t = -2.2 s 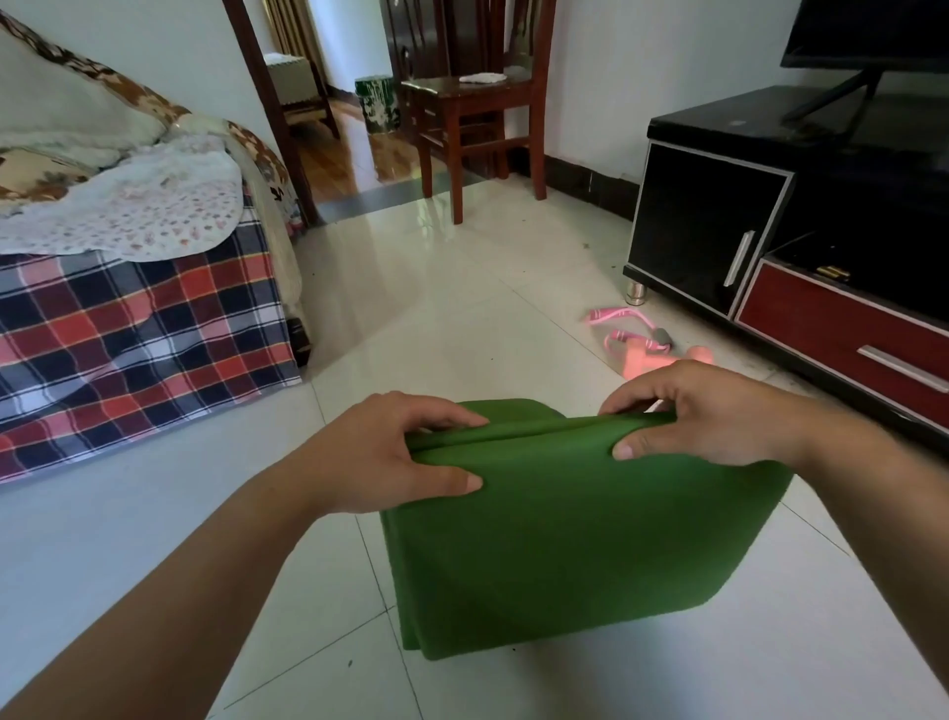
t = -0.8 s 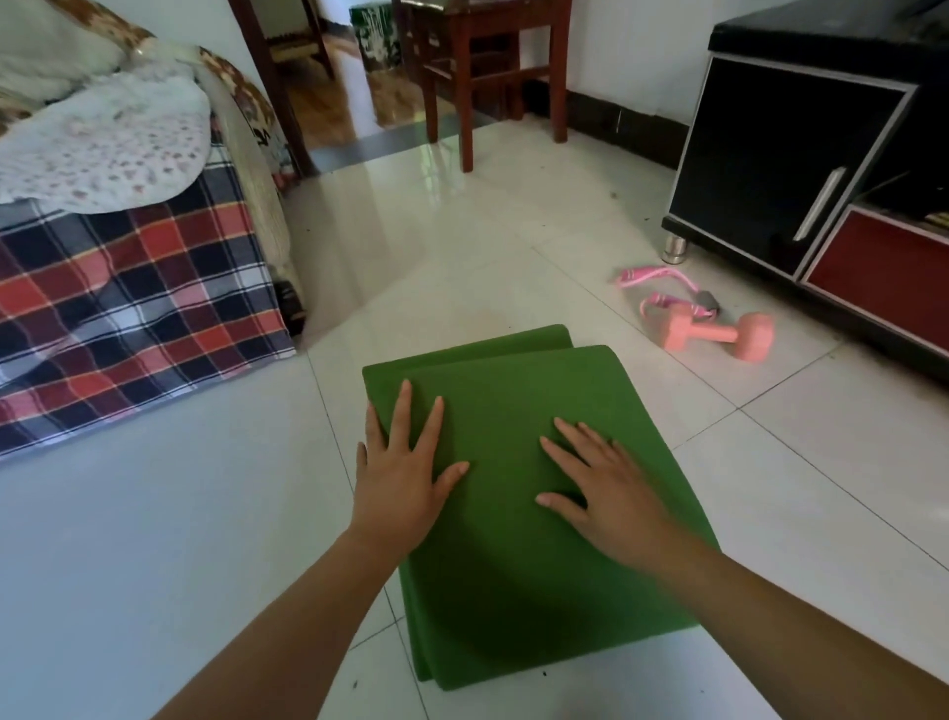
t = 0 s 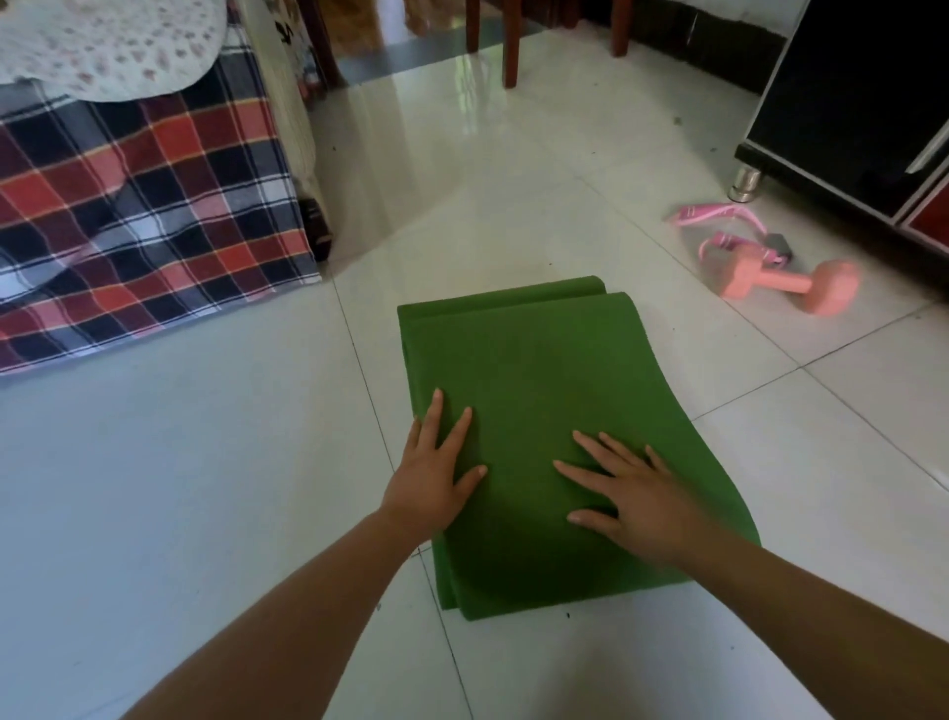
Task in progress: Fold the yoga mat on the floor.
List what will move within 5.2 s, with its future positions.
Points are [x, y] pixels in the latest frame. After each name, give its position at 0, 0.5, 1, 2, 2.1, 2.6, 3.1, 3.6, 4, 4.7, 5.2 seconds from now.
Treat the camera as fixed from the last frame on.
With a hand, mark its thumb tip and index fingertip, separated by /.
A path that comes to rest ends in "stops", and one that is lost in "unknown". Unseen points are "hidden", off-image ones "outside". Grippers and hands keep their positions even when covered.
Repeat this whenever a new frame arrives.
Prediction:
green yoga mat: [549, 438] [546, 437] [559, 417] [561, 371] [563, 369] [562, 369] [567, 355] [577, 322] [581, 315] hidden hidden
left hand: [487, 468]/[467, 404] [482, 550]/[442, 521] [480, 490]/[447, 485] [512, 495]/[462, 403] [517, 506]/[471, 402] [520, 473]/[469, 410] [509, 478]/[461, 368] [503, 400]/[512, 329] [488, 408]/[498, 349] unknown
right hand: [573, 513]/[551, 455] [565, 505]/[549, 452] [601, 537]/[585, 463] [582, 477]/[580, 392] [582, 465]/[581, 382] [573, 490]/[584, 384] [588, 470]/[586, 393] [587, 388]/[590, 319] [593, 403]/[588, 314] unknown

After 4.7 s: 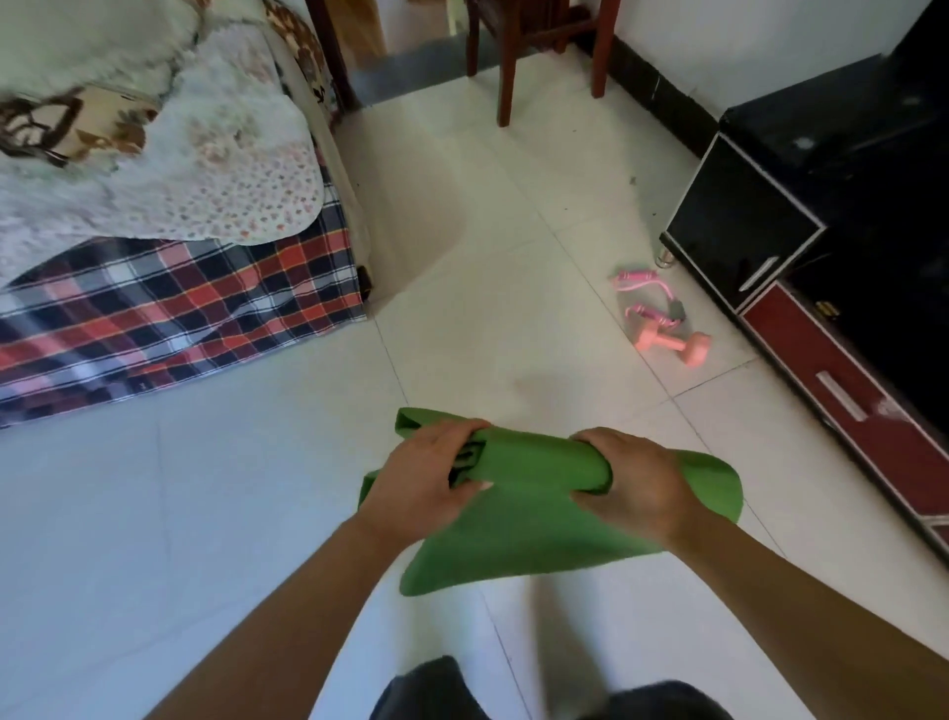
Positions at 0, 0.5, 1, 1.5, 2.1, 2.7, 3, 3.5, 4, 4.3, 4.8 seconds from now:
green yoga mat: [541, 497] hidden hidden outside outside outside outside outside outside outside outside

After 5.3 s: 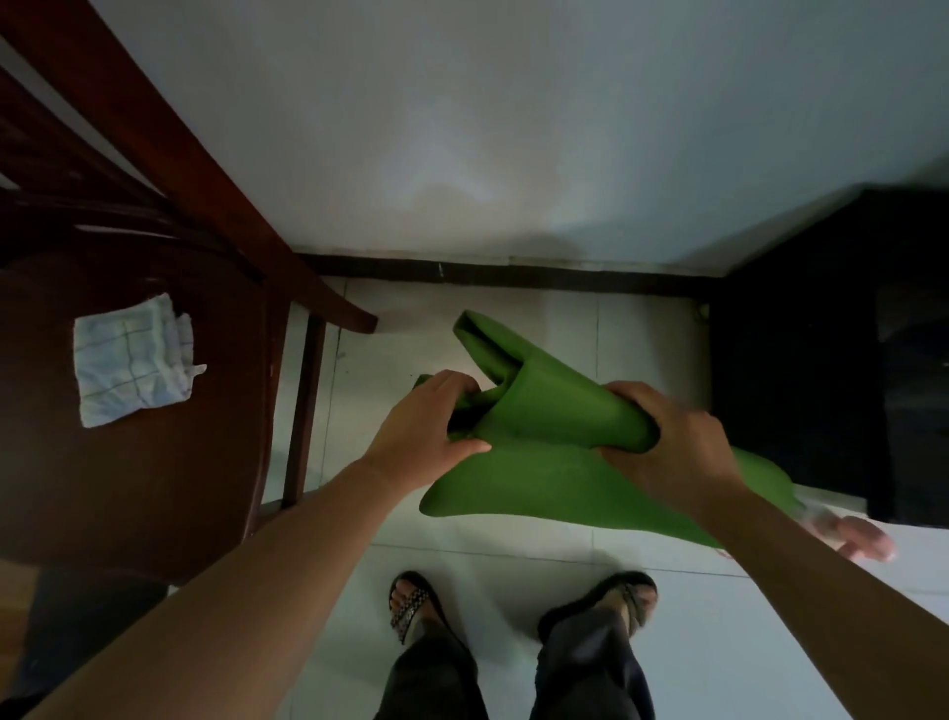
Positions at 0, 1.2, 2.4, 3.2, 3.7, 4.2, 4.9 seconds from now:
green yoga mat: [564, 442] [566, 390] [576, 432] [558, 429] [554, 422] [548, 421] [542, 389]
left hand: [495, 443]/[480, 396] [562, 439]/[573, 386] [546, 413]/[542, 383] [513, 438]/[490, 392] [531, 475]/[544, 440] [529, 488]/[548, 450] [525, 465]/[546, 420]
right hand: [600, 449]/[599, 393] [623, 429]/[620, 385] [619, 481]/[633, 434] [597, 474]/[604, 430] [579, 505]/[579, 449] [578, 524]/[584, 467] [599, 471]/[589, 422]

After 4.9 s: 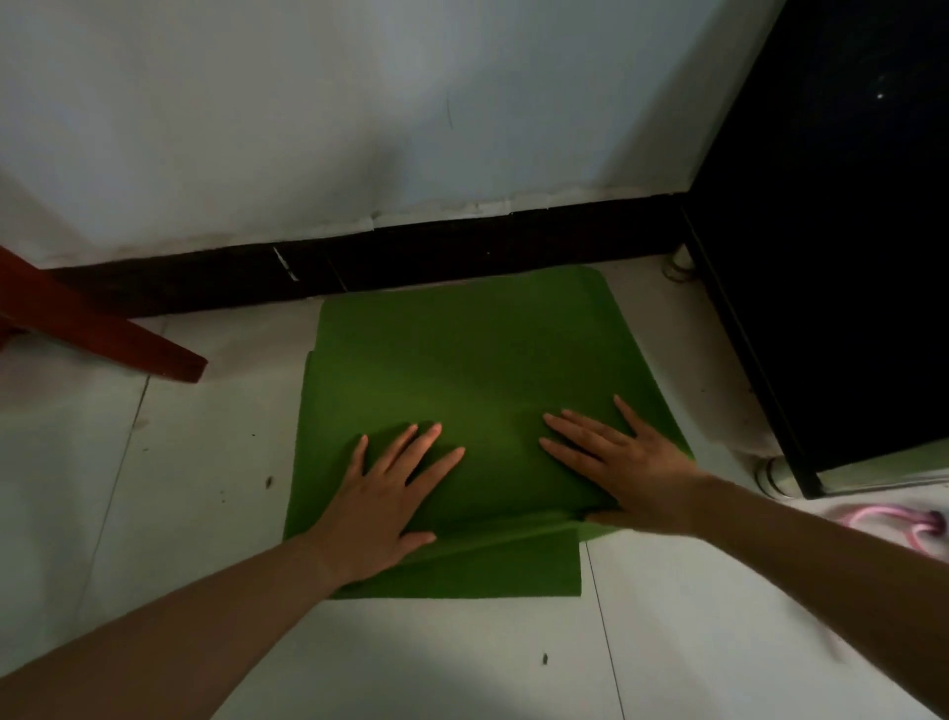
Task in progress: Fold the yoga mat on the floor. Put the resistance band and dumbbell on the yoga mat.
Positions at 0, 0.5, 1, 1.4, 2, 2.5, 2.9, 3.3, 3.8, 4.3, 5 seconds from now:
green yoga mat: [474, 423] [467, 394] [467, 383] [465, 379] [420, 371] [459, 378] stops
pink resistance band: [897, 523] [897, 523] [897, 523] [897, 523] [897, 523] [897, 523] [897, 523] [897, 523] outside outside outside
left hand: [440, 547]/[461, 444] [442, 478]/[434, 384] [414, 562]/[428, 421] [383, 520]/[392, 396] [515, 471]/[519, 412] [649, 596]/[664, 534] [691, 643]/[713, 580] [847, 654]/[860, 592] [861, 667]/[844, 604] [922, 660]/outside outside
right hand: [585, 529]/[543, 435] [567, 446]/[553, 363] [522, 463]/[502, 384] [506, 450]/[487, 388] [602, 530]/[594, 483] outside/[824, 694] outside outside [914, 706]/[892, 650] outside outside

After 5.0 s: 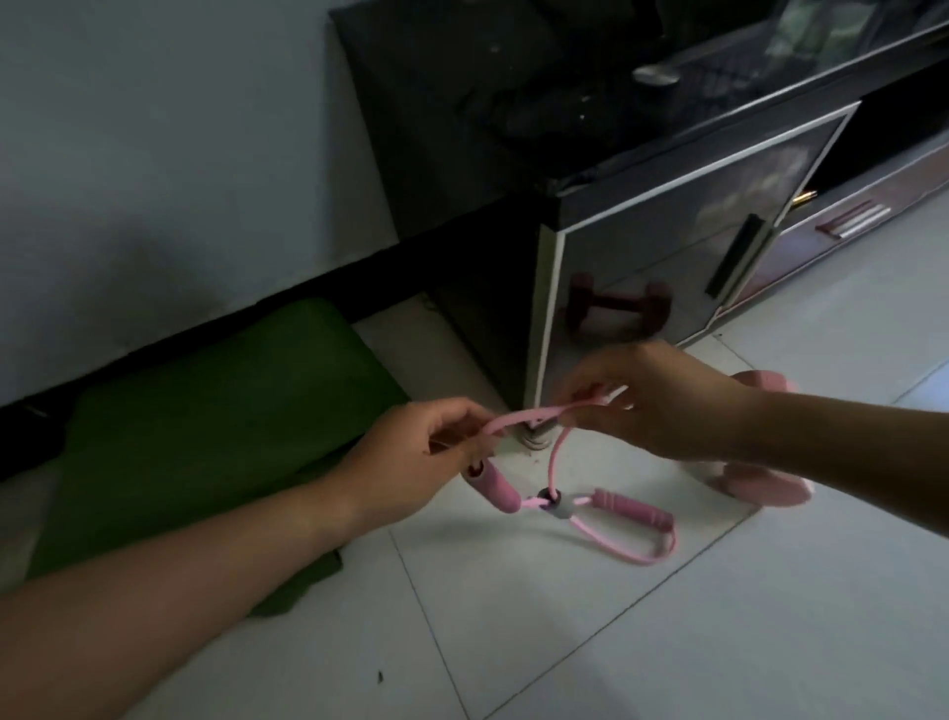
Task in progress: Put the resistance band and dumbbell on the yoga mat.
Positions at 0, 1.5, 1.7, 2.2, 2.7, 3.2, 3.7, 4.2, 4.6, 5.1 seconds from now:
pink resistance band: [560, 497] [308, 468] [306, 478] [304, 477] [282, 440] [277, 385] [277, 432] stops
left hand: [503, 438]/[512, 438] [199, 384]/[170, 335] [269, 433]/[263, 363] [228, 476]/[223, 419] [168, 473]/[156, 408] [69, 474]/[73, 435] [281, 442]/[292, 383] [650, 473]/[652, 439] [670, 511]/[676, 475] [638, 516]/[649, 481]
right hand: [562, 420]/[545, 408] [343, 403]/[338, 354] [364, 415]/[356, 371] [283, 479]/[290, 453] [249, 456]/[247, 442] [207, 364]/[227, 312] [359, 415]/[366, 362] [713, 454]/[708, 420] [762, 484]/[762, 450] [765, 513]/[751, 472]

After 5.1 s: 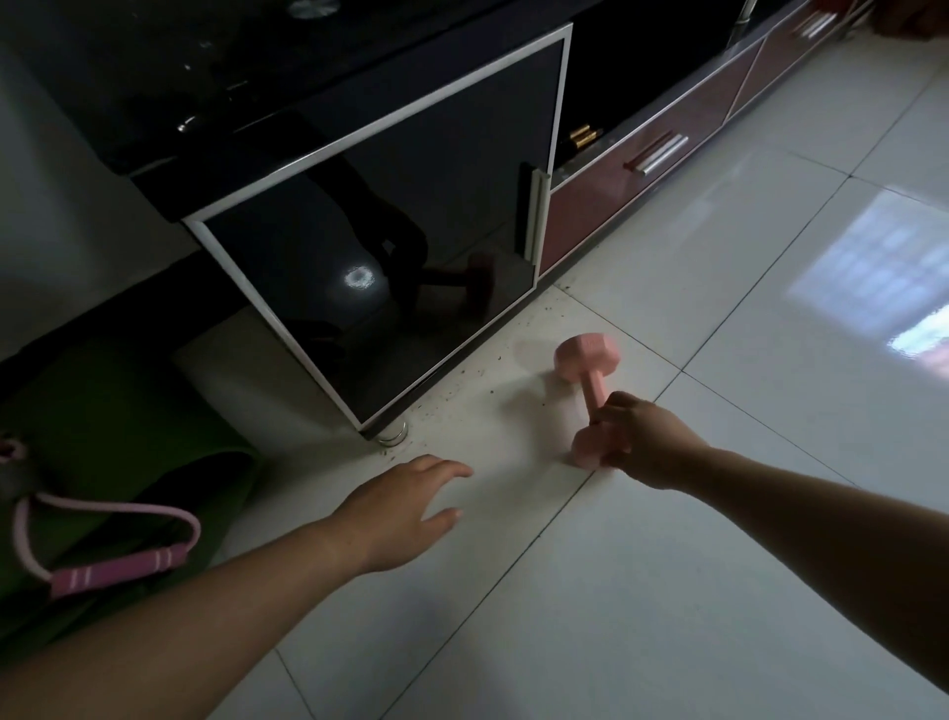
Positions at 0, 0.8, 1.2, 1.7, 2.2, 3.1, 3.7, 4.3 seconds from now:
pink dumbbell: [595, 398] [537, 534] [539, 534] [476, 560] [321, 618] outside outside outside
left hand: [464, 503]/[478, 462] [492, 550]/[511, 481] [477, 561]/[509, 486] [417, 601]/[436, 515] [250, 709]/[255, 593] outside outside outside
right hand: [601, 463]/[588, 424] [595, 584]/[559, 515] [578, 592]/[577, 496] [524, 597]/[517, 543] [354, 607]/[352, 582] outside/[109, 709] outside outside

